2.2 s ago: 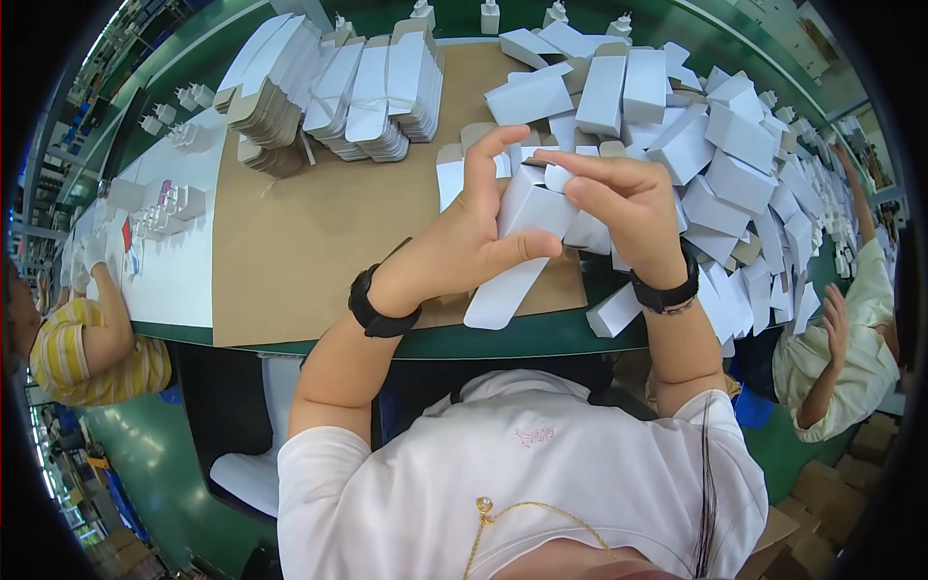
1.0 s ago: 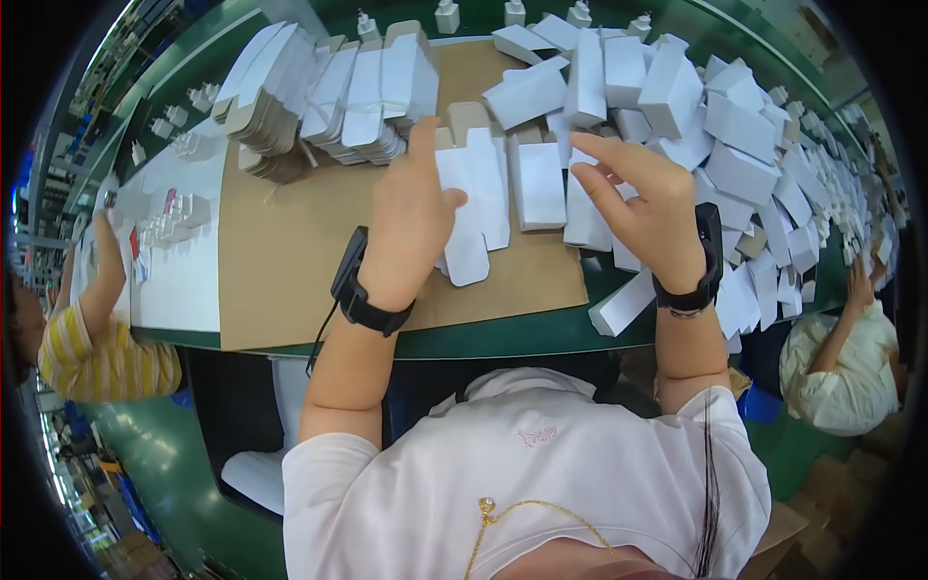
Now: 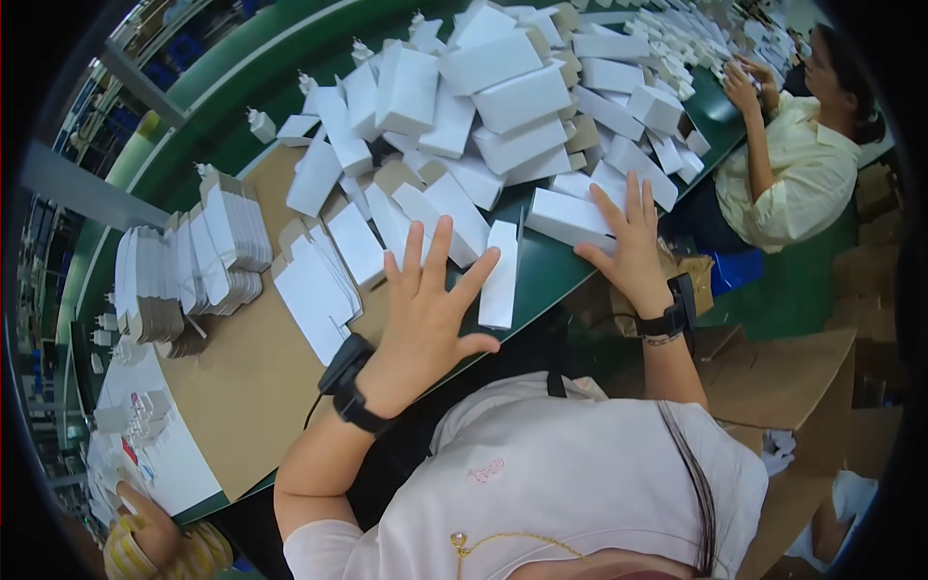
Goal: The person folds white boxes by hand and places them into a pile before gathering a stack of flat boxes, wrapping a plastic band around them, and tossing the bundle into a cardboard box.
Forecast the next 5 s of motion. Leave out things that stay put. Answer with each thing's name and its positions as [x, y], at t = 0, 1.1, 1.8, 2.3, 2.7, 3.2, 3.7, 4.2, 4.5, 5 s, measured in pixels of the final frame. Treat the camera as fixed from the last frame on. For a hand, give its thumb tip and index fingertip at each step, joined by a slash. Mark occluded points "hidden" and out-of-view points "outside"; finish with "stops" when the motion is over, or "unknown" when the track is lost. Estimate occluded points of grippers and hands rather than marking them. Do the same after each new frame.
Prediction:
white carton box: [357, 244] [357, 244] [357, 244] [360, 263] [687, 95] [630, 118] [386, 137] stops
white carton box: [315, 297] [315, 297] [315, 297] [289, 319] [260, 316] [259, 251] [283, 285] [288, 307] [297, 316] [314, 307]
pile of folded white boxes: [486, 138] [484, 127] [500, 105] stops
left hand: [482, 345]/[484, 251] [527, 245]/[506, 174] [307, 317]/[269, 303] [292, 328]/[240, 296] [259, 315]/[236, 297] [242, 248]/[238, 218] [291, 278]/[275, 248] [314, 295]/[268, 272] [308, 306]/[260, 271] [325, 282]/[288, 248]
right hand: [586, 247]/[598, 190] [603, 203]/[625, 148] [350, 312]/[324, 271] [390, 300]/[386, 264] [683, 120]/[702, 105] [594, 133]/[603, 119] [299, 294]/[265, 242] [283, 313]/[305, 276] [289, 297]/[288, 256] [315, 255]/[296, 236]

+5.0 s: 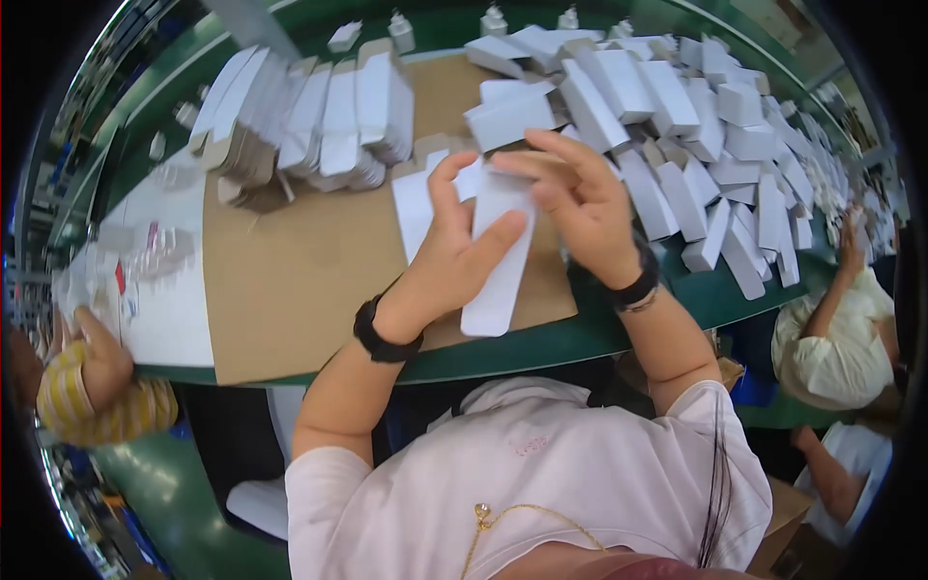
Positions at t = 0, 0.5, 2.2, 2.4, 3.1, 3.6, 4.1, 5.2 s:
white carton box: [420, 203] [420, 203] [504, 173] [515, 183] [515, 219] [516, 213] [830, 163] hidden
white carton box: hidden hidden [435, 208] [435, 208] [435, 208] [435, 208] [452, 213] [527, 189]
left hand: [518, 219]/[473, 159] [529, 235]/[478, 159] [528, 191]/[496, 202] [544, 205]/[526, 157] [537, 189]/[509, 147] [554, 215]/[504, 144] [453, 215]/[411, 161] [559, 251]/[515, 164]
right hand: [535, 188]/[516, 155] [533, 193]/[510, 166] [530, 201]/[539, 133] [541, 200]/[550, 172] [575, 196]/[566, 159] [565, 192]/[542, 162] [822, 177]/[862, 179] [544, 201]/[574, 189]

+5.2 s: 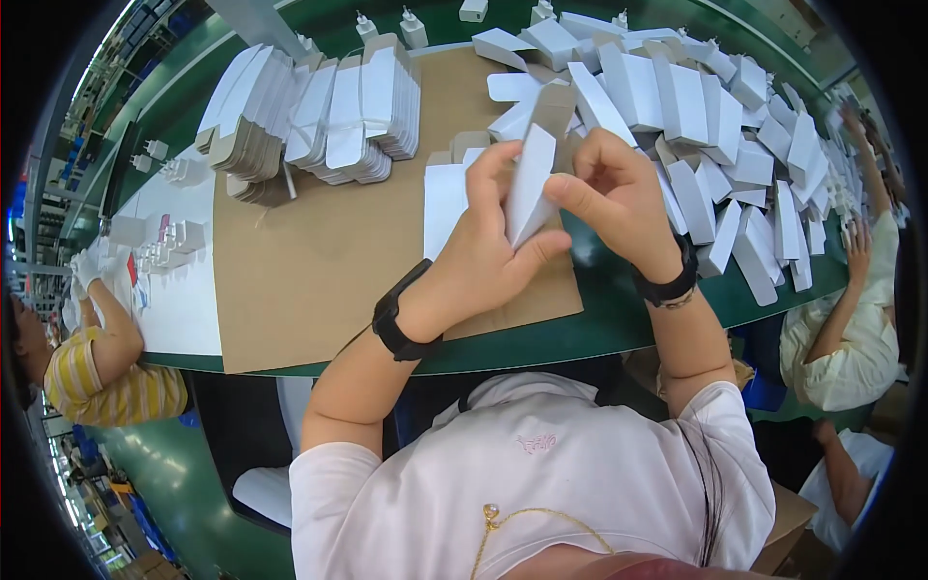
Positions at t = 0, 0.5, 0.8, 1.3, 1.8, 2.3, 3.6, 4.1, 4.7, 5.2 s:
white carton box: [532, 181] [533, 230] [529, 225] [531, 224] [825, 175] hidden hidden hidden hidden hidden
white carton box: [445, 200] [445, 200] [445, 200] [445, 200] [445, 200] [453, 177] [529, 227] [526, 223] [604, 170] hidden
left hand: [565, 245]/[522, 156] [553, 202]/[527, 158] [548, 209]/[510, 151] [553, 217]/[510, 148] [467, 225]/[422, 165] [473, 209]/[438, 158] [548, 219]/[518, 161] [544, 218]/[503, 147] [501, 197]/[455, 129] [461, 198]/[418, 143]
right hand: [550, 194]/[581, 183] [553, 189]/[541, 170] [575, 182]/[559, 153] [572, 191]/[549, 180] [817, 207]/[847, 197] [713, 222]/[737, 191] [560, 185]/[539, 164] [573, 175]/[546, 157] [653, 183]/[664, 134] [729, 195]/[738, 174]

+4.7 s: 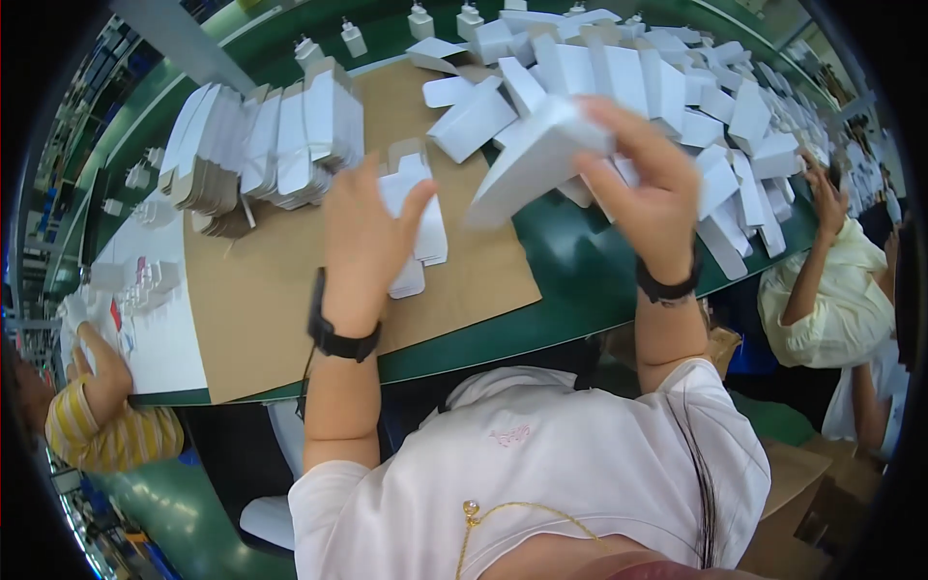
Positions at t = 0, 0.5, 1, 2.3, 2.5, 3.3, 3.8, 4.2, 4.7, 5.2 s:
white carton box: [413, 217] [407, 208] [473, 188] [463, 219] [465, 223] hidden hidden hidden hidden hidden
white carton box: hidden hidden [385, 194] [385, 194] [385, 194] [408, 215] [430, 174] [478, 188] [488, 224] [478, 217]
left hand: [441, 198]/[388, 139] [406, 204]/[359, 158] [475, 213]/[449, 211] [494, 222]/[442, 144] [487, 213]/[442, 146] [407, 221]/[363, 162] [443, 204]/[427, 167] [516, 235]/[467, 135] [503, 202]/[470, 146] [497, 221]/[456, 142]
right hand: [583, 160]/[585, 109] [677, 163]/[682, 140] [474, 196]/[484, 149] [505, 173]/[480, 154] [498, 190]/[478, 165] [518, 148]/[505, 120] [485, 188]/[471, 134] [488, 177]/[529, 167] [510, 157]/[498, 170] [516, 166]/[490, 144]

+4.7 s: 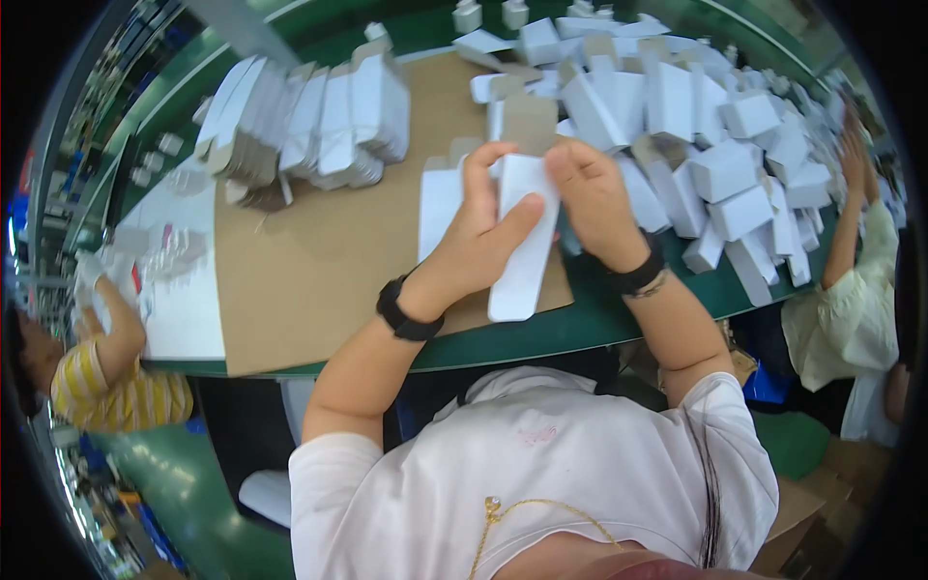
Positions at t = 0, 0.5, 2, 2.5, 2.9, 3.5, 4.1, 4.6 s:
white carton box: [439, 203] [439, 203] [436, 204] [516, 191] [499, 226] [497, 234] [480, 230] [814, 99]
left hand: [537, 204]/[506, 147] [529, 223]/[492, 143] [451, 214]/[420, 186] [533, 223]/[494, 158] [508, 208]/[487, 160] [517, 226]/[486, 158] [502, 212]/[469, 153] [309, 143]/[309, 123]
right hand: [545, 160]/[532, 172] [551, 170]/[526, 147] [548, 168]/[538, 137] [527, 182]/[555, 177] [525, 169]/[496, 167] [545, 175]/[519, 150] [513, 200]/[486, 159] [811, 119]/[826, 95]

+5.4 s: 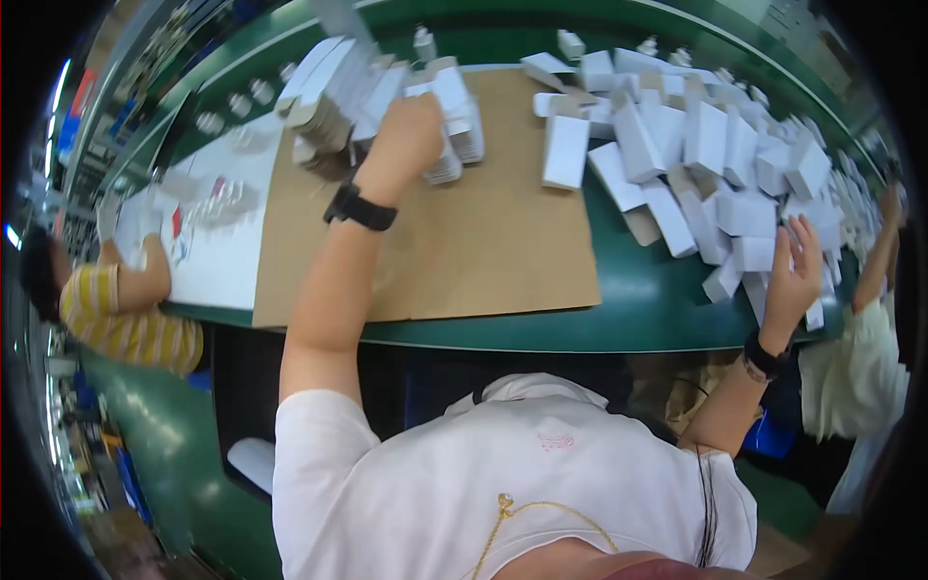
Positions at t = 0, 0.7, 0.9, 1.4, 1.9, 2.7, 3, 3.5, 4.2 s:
bundle of flat white boxes: [428, 138] [481, 244] [475, 242] [474, 243] [478, 237] [502, 266] [500, 265] [478, 247] [475, 243]
thin plastic band: hidden [517, 269] [513, 270] [509, 272] [502, 263] [548, 302] [569, 292] [536, 333] [536, 333]
left hand: [427, 124]/[430, 118] [444, 239]/[440, 221] [493, 304]/[485, 270] [478, 257]/[469, 260] [485, 254]/[474, 254] [506, 240]/[512, 232] [498, 260]/[508, 256] [372, 181]/[356, 174] [471, 253]/[443, 230]
right hand: [785, 231]/[794, 216] [544, 282]/[532, 233] [530, 291]/[514, 254] [531, 281]/[518, 236] [521, 291]/[505, 272] [563, 349]/[566, 330] [574, 309]/[571, 294] [556, 223]/[550, 189] [491, 238]/[492, 205]

